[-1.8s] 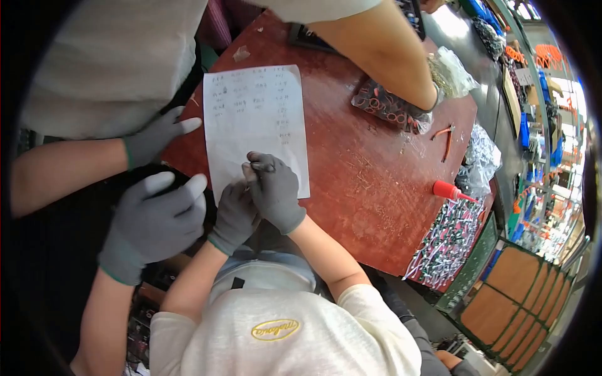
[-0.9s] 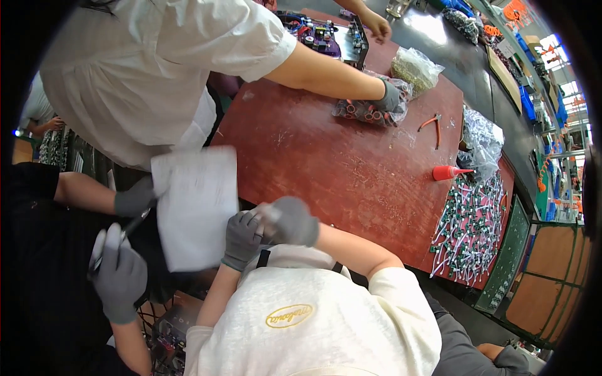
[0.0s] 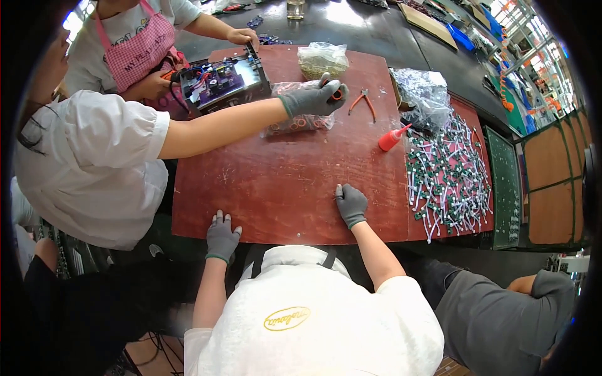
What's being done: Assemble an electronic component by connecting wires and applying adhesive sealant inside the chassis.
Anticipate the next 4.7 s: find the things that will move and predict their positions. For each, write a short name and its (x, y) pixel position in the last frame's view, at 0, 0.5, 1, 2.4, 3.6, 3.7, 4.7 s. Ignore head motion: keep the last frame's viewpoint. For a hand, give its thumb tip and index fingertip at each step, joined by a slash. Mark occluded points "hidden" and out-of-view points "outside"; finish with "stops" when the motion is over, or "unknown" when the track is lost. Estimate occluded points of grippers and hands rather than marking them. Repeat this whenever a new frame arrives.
left hand: (238, 228)/(225, 215) (238, 228)/(226, 214) (242, 226)/(229, 213) (244, 219)/(234, 210) (244, 211)/(234, 210) stops
right hand: (339, 186)/(345, 194) (338, 185)/(344, 194) (341, 186)/(347, 194) (339, 182)/(345, 179) (347, 181)/(347, 173) (347, 180)/(348, 171) (348, 175)/(355, 162)

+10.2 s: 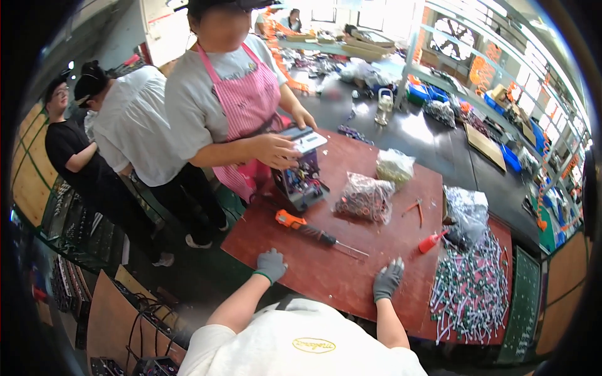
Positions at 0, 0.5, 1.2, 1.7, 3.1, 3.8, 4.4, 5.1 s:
left hand: (286, 265)/(277, 258) (285, 264)/(277, 258) (282, 270)/(274, 262) (279, 270)/(274, 261) (284, 268)/(279, 259) (285, 265)/(282, 258) (277, 264)/(276, 260) (262, 264)/(256, 261)

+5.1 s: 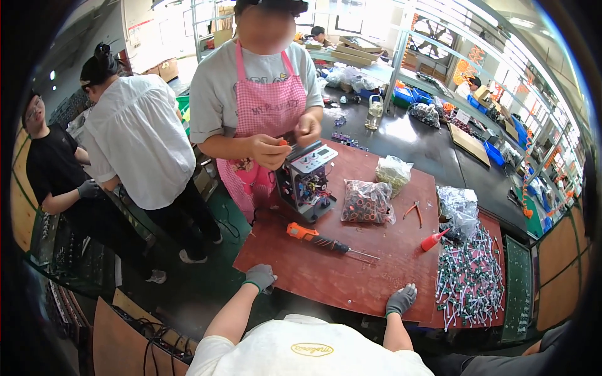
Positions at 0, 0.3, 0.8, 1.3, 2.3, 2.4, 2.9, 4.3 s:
right hand: (402, 290)/(410, 284) (403, 286)/(409, 282) (381, 238)/(385, 234) (389, 251)/(397, 247) (407, 283)/(414, 282) (407, 283)/(415, 282) (408, 282)/(415, 281) (408, 288)/(416, 286)

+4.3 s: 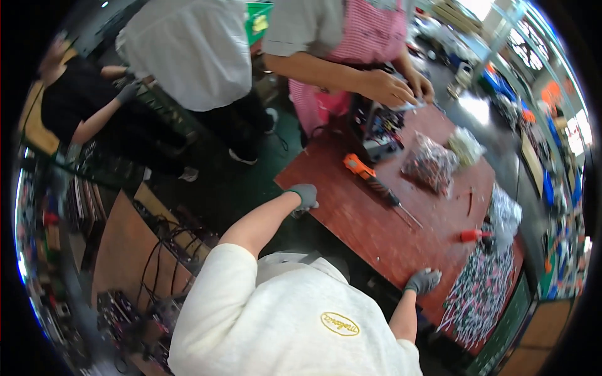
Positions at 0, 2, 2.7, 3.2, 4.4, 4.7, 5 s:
left hand: (310, 207)/(307, 206) (322, 203)/(310, 206) (323, 199)/(309, 203) (309, 209)/(301, 202) (311, 199)/(301, 200) stops

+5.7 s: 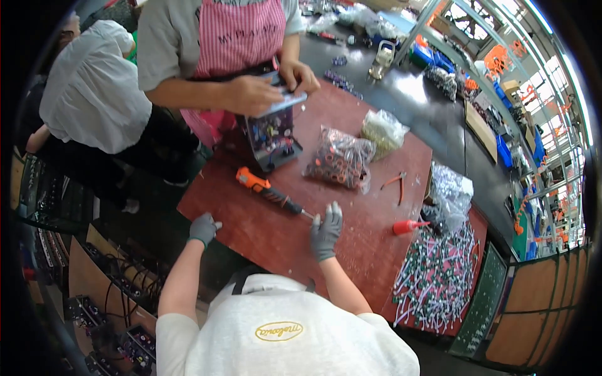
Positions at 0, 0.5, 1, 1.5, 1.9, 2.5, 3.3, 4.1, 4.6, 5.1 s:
right hand: (320, 216)/(331, 206) (299, 213)/(310, 200) (302, 220)/(312, 209) (300, 221)/(309, 209) (298, 224)/(307, 211) (305, 229)/(307, 221) (297, 233)/(299, 232) (298, 234)/(302, 240) (295, 231)/(298, 234) (304, 232)/(308, 238)

